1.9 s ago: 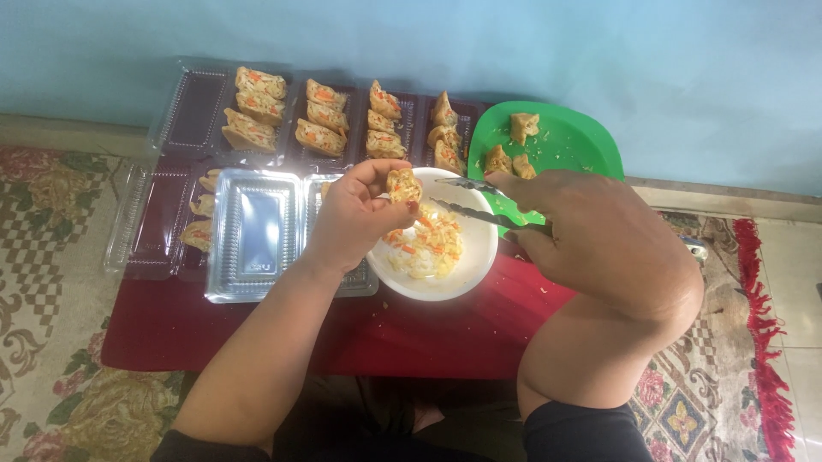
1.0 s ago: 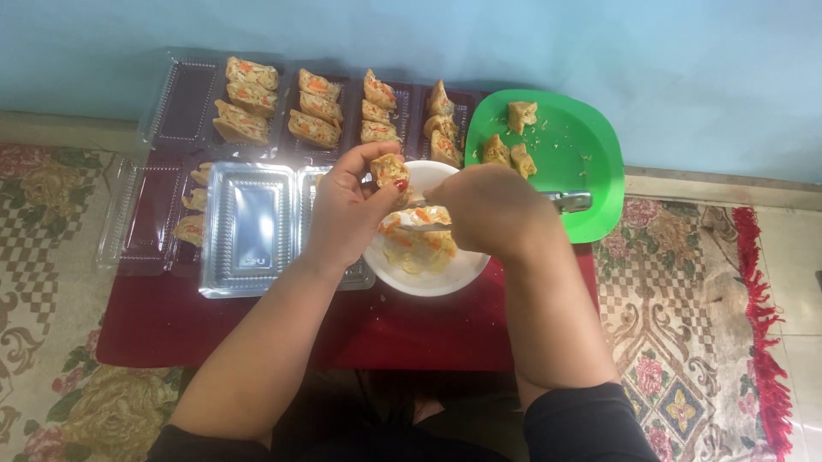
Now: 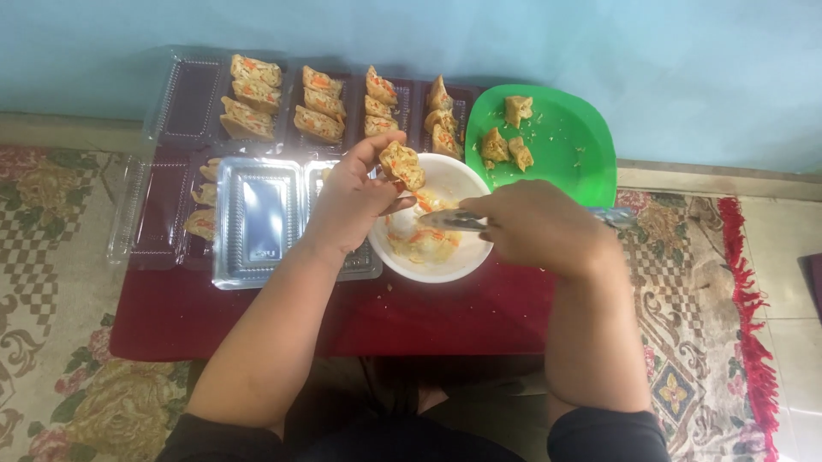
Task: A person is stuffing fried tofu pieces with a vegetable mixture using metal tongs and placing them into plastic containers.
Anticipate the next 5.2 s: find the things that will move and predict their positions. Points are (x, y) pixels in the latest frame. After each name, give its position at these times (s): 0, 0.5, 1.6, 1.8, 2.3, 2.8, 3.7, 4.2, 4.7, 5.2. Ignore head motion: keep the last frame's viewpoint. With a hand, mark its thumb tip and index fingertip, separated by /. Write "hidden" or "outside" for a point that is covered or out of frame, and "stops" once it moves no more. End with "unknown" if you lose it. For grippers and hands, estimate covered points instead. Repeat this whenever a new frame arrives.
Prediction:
metal tongs: (507, 221) (492, 191) (507, 211) (506, 215) (517, 234) (516, 219) (521, 198) (507, 200) (517, 199) (511, 215)
stuffed fried tofu piece: (402, 166) (408, 172) (407, 186) (403, 187) (407, 171) (410, 174) (414, 179) stops
left hand: (392, 192)/(400, 137) (399, 199)/(409, 143) (405, 179)/(412, 164) (403, 181)/(410, 166) (405, 185)/(408, 146) (396, 198)/(407, 150) (413, 203)/(414, 161) (417, 204)/(415, 160) (418, 204)/(416, 159) (418, 196)/(412, 165)
right hand: (491, 235)/(468, 222) (487, 202)/(464, 162) (506, 224)/(488, 183) (492, 225)/(480, 198) (496, 246)/(486, 236) (494, 229)/(488, 226) (508, 208)/(483, 166) (491, 216)/(476, 169) (507, 222)/(491, 161) (492, 226)/(480, 185)

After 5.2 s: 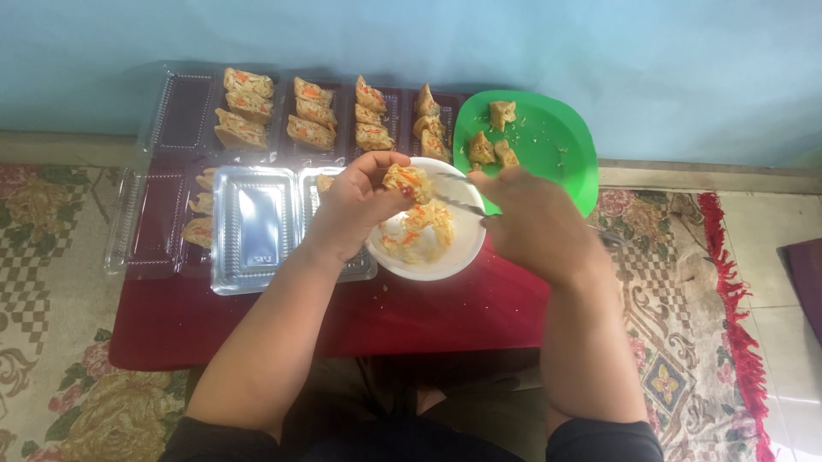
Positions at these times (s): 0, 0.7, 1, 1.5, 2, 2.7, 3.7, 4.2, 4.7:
metal tongs: (503, 209) (461, 213) (464, 224) stops
stuffed fried tofu piece: (408, 184) (400, 189) (404, 195) (413, 199) (379, 182) (321, 228) (324, 230) (326, 232) (360, 217)
left hand: (413, 196)/(406, 166) (394, 197)/(397, 172) (401, 201)/(405, 174) (410, 185)/(408, 177) (390, 180)/(380, 162) (327, 233)/(314, 206) (327, 234)/(313, 215) (328, 235)/(315, 219) (353, 215)/(356, 194)
right hand: (486, 223)/(473, 184) (426, 235)/(430, 195) (412, 229)/(417, 161) (413, 225)/(418, 180) (429, 229)/(431, 178) (375, 304)/(364, 285) (356, 296)/(346, 281) (355, 292)/(346, 279) (399, 258)/(398, 223)

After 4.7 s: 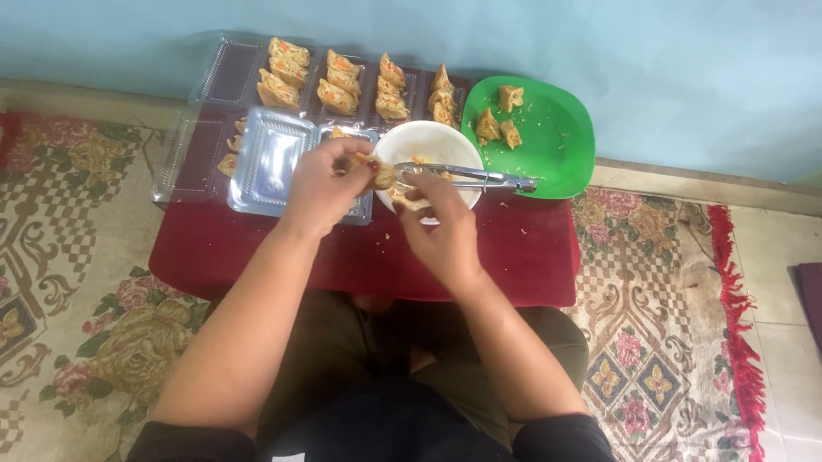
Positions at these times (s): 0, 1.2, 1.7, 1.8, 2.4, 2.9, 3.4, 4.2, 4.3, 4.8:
stuffed fried tofu piece: (374, 172) (416, 163) (412, 167) (405, 161) (307, 143) (304, 163) (339, 185) (341, 199) stops
left hand: (368, 169)/(372, 151) (418, 180)/(414, 140) (398, 184)/(403, 138) (398, 179)/(402, 145) (307, 164)/(298, 130) (301, 181)/(292, 150) (344, 204)/(338, 173) (330, 206)/(333, 180) (332, 207)/(333, 181) (329, 194)/(326, 168)
right hand: (404, 208)/(406, 173) (430, 157)/(423, 141) (433, 146)/(422, 137) (449, 152)/(440, 146) (344, 209)/(343, 217) (361, 182)/(344, 178) (353, 175)/(334, 175) (431, 181)/(413, 174) (433, 184)/(418, 177) (450, 180)/(444, 172)

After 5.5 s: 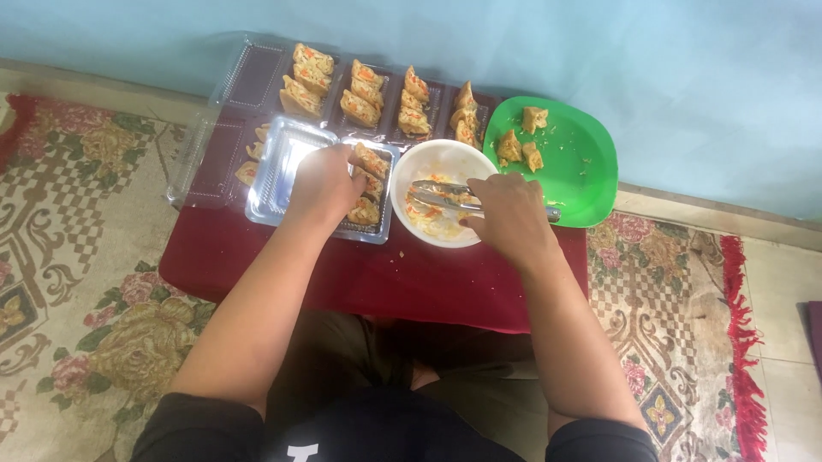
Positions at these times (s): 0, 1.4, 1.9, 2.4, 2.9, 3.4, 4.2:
metal tongs: (483, 203) (498, 201) (530, 193) (523, 209) (537, 211) (521, 219) (523, 218)
white bowl of vegetable filling: (444, 193) (451, 189) (460, 190) stops
left hand: (360, 176)/(356, 164) (437, 240)/(410, 202) (435, 242)/(414, 210) stops
right hand: (470, 223)/(472, 187) (490, 219)/(478, 197) (513, 205)/(505, 177) (508, 224)/(499, 194) (524, 201)/(526, 208) (501, 227)/(499, 194) (503, 226)/(495, 196)

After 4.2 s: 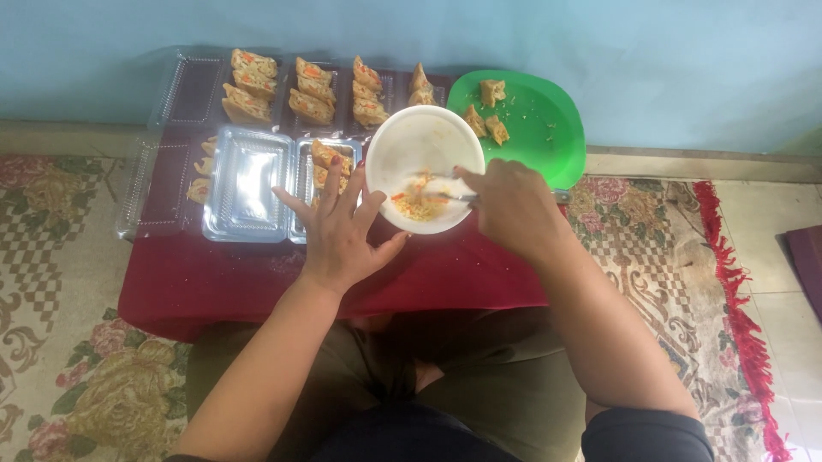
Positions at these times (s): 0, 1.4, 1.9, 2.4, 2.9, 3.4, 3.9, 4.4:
metal tongs: (491, 191) (449, 183) (461, 188) stops
left hand: (408, 228)/(383, 199) (345, 247)/(333, 226) (332, 227)/(323, 230) (254, 209)/(210, 187) (247, 203)/(209, 194) (266, 198)/(242, 197) (295, 215)/(282, 221) (285, 204)/(287, 207)
right hand: (475, 204)/(463, 176) (419, 220)/(421, 188) (428, 218)/(431, 219) (446, 223)/(442, 229) (425, 228)/(420, 224) (359, 263)/(355, 226) (354, 241)/(349, 228) (358, 237)/(351, 230)

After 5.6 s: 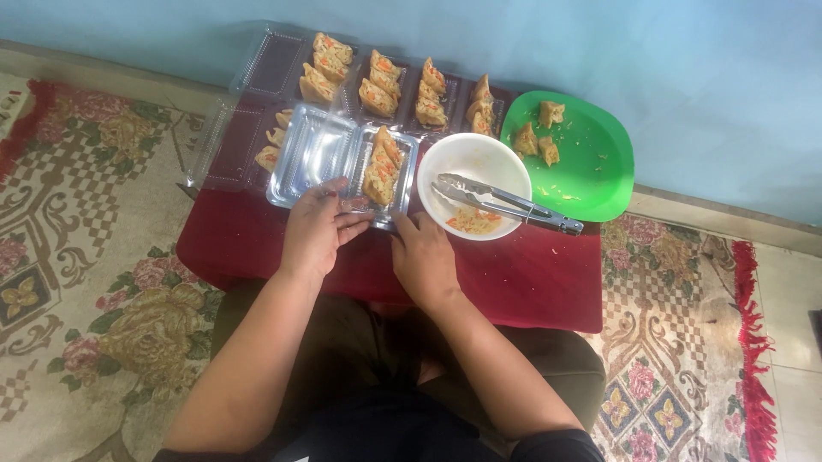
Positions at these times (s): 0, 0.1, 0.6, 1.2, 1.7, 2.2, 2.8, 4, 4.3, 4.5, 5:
stuffed fried tofu piece: (379, 186) (376, 185) (361, 167) (260, 74) (270, 65) (271, 69) stops
clear plastic clamshell container: (343, 157) (342, 154) (327, 127) (227, 41) (245, 40) (245, 39) (246, 38) (249, 44) stops
left hand: (329, 193)/(339, 181) (328, 191)/(338, 180) (307, 174)/(307, 172) (204, 80)/(209, 71) (230, 79)/(238, 66) (237, 83)/(231, 74) (238, 89)/(226, 70) (217, 61)/(171, 64) (214, 69)/(160, 68) (208, 60)/(162, 40) (326, 231)/(297, 193)
right hand: (397, 239)/(395, 217) (397, 235)/(391, 216) (399, 246)/(395, 233) (400, 248)/(395, 236) (400, 248)/(396, 228) (400, 248)/(394, 228) (402, 252)/(396, 228) (389, 258)/(396, 243) (377, 266)/(392, 257) (382, 263)/(395, 254) (387, 257)/(399, 249)

